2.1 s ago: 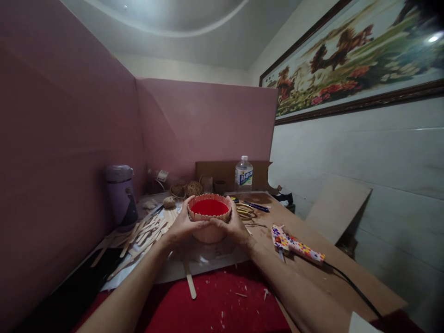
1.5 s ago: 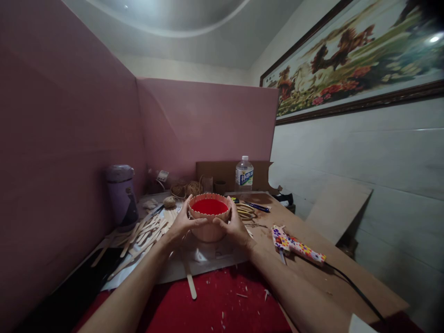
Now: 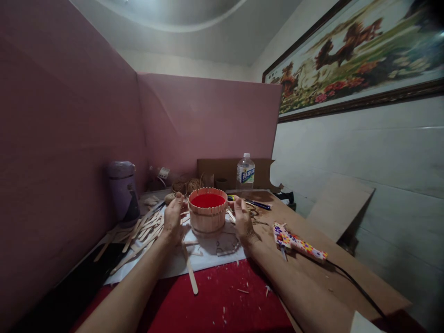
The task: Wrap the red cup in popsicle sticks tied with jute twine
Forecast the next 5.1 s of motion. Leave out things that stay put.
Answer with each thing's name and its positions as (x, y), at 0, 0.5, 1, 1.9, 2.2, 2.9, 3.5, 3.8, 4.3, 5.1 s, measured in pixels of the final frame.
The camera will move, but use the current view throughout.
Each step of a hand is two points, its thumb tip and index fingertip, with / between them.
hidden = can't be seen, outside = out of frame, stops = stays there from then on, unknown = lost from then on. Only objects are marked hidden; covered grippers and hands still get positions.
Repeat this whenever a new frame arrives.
red cup wrapped in popsicle sticks and twine: (207, 211) (209, 211) (208, 211) (207, 214) (207, 216) (210, 213) (209, 214) (209, 213) (209, 214) (214, 205)
left hand: (182, 192)/(187, 201) (185, 193)/(188, 204) (189, 194)/(190, 204) (187, 192)/(192, 203) (183, 191)/(188, 203) (185, 192)/(189, 203) (187, 194)/(199, 202) (188, 194)/(201, 199) (187, 192)/(201, 194) (187, 193)/(200, 198)
right hand: (237, 198)/(229, 195) (236, 198)/(228, 194) (233, 199)/(227, 198) (234, 198)/(226, 205) (233, 198)/(226, 206) (236, 198)/(227, 208) (232, 198)/(222, 206) (231, 199)/(223, 207) (232, 199)/(223, 202) (235, 205)/(233, 207)

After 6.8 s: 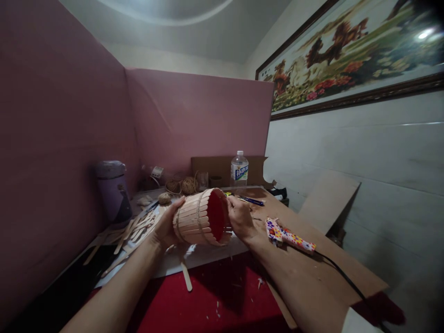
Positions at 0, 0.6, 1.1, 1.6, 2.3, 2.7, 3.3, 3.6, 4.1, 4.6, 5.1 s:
red cup wrapped in popsicle sticks and twine: (202, 217) (196, 207) (198, 211) (189, 202) (197, 218) (202, 227) (203, 225) (202, 210) (204, 208) (199, 203) (205, 202)
left hand: (186, 200)/(198, 202) (177, 194)/(191, 196) (181, 197)/(194, 198) (169, 190)/(189, 190) (178, 197)/(192, 202) (187, 202)/(202, 208) (188, 201)/(200, 205) (189, 195)/(192, 189) (200, 205)/(182, 183) (190, 196)/(174, 182) (178, 190)/(176, 185)
right hand: (224, 198)/(224, 206) (238, 187)/(239, 196) (223, 199)/(226, 209) (260, 185)/(252, 193) (232, 191)/(231, 200) (217, 206)/(218, 194) (242, 187)/(239, 194) (234, 191)/(224, 196) (219, 196)/(223, 200) (228, 191)/(223, 196) (215, 207)/(212, 201)

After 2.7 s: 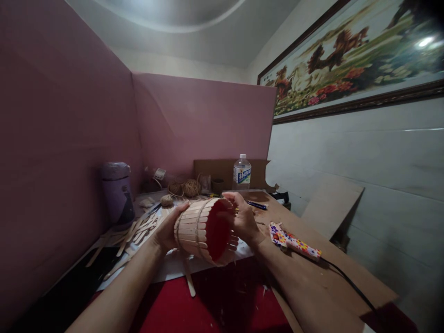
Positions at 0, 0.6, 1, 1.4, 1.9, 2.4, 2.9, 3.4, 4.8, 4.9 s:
red cup wrapped in popsicle sticks and twine: (205, 230) (207, 228) (206, 213) (208, 211) (203, 206) (209, 205) (212, 203) (212, 204) (200, 202) (201, 202)
left hand: (190, 204)/(206, 211) (191, 204)/(203, 207) (193, 197)/(196, 192) (204, 208)/(186, 185) (194, 199)/(178, 184) (182, 193)/(180, 187) (189, 195)/(190, 191) (191, 195)/(190, 190) (179, 194)/(194, 191) (179, 194)/(196, 192)
right hand: (221, 209)/(222, 197) (246, 190)/(243, 197) (239, 194)/(228, 199) (223, 199)/(227, 203) (232, 194)/(227, 199) (219, 210)/(216, 204) (227, 203)/(221, 196) (227, 204)/(221, 198) (234, 197)/(229, 199) (232, 197)/(228, 204)

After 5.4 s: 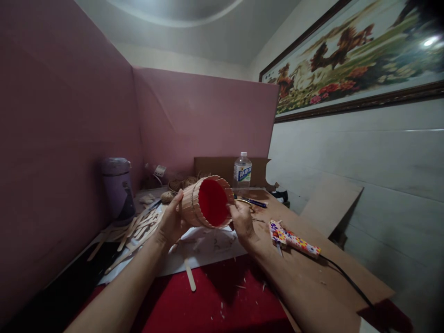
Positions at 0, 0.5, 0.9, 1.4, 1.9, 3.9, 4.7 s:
red cup wrapped in popsicle sticks and twine: (207, 203) (211, 201) (210, 203) (207, 210) stops
left hand: (185, 190)/(199, 190) (190, 190)/(197, 190) (195, 197)/(200, 195) (192, 200)/(194, 200) (189, 192)/(200, 194) (187, 192)/(196, 193) (191, 193)/(194, 194)
right hand: (227, 202)/(224, 207) (231, 199)/(229, 208) (233, 192)/(229, 206) (228, 201)/(227, 212) (226, 206)/(224, 212) (233, 216)/(227, 212) (232, 216)/(224, 205)

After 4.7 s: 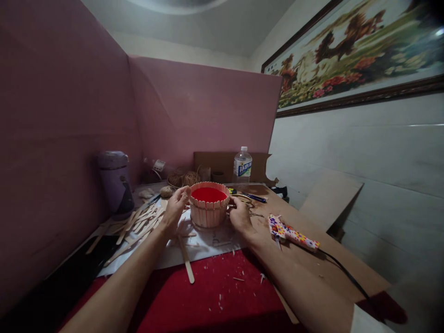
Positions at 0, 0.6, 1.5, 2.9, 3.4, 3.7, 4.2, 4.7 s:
red cup wrapped in popsicle sticks and twine: (209, 204) (211, 207) (207, 204) (204, 195) stops
wooden popsicle stick: (187, 260) (187, 260) (187, 260) (187, 260) (189, 236) (203, 211) (204, 200) (210, 199)
left hand: (189, 187)/(193, 189) (190, 187)/(190, 187) (206, 214)/(198, 184) (181, 223)/(186, 220) (179, 218)/(182, 217) (190, 195)/(187, 206) (205, 196)/(206, 203) (207, 197)/(209, 199)
right hand: (231, 210)/(224, 200) (231, 211)/(225, 202) (226, 212)/(221, 203) (209, 214)/(211, 224) (196, 240)/(196, 243) (202, 209)/(205, 211) (213, 208)/(211, 214) (220, 207)/(217, 209)

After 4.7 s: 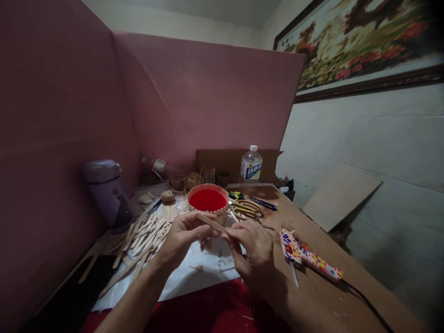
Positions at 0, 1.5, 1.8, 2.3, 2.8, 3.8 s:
wooden popsicle stick: (216, 226) (219, 225) (225, 220) stops
left hand: (213, 226)/(215, 225) (208, 211)/(204, 226) (223, 227)/(219, 239) (224, 230)/(224, 242) (225, 230)/(225, 244) (226, 227)/(225, 240)
right hand: (229, 235)/(225, 238) (216, 227)/(221, 234) (228, 215)/(231, 226) (228, 222)/(231, 229) stops

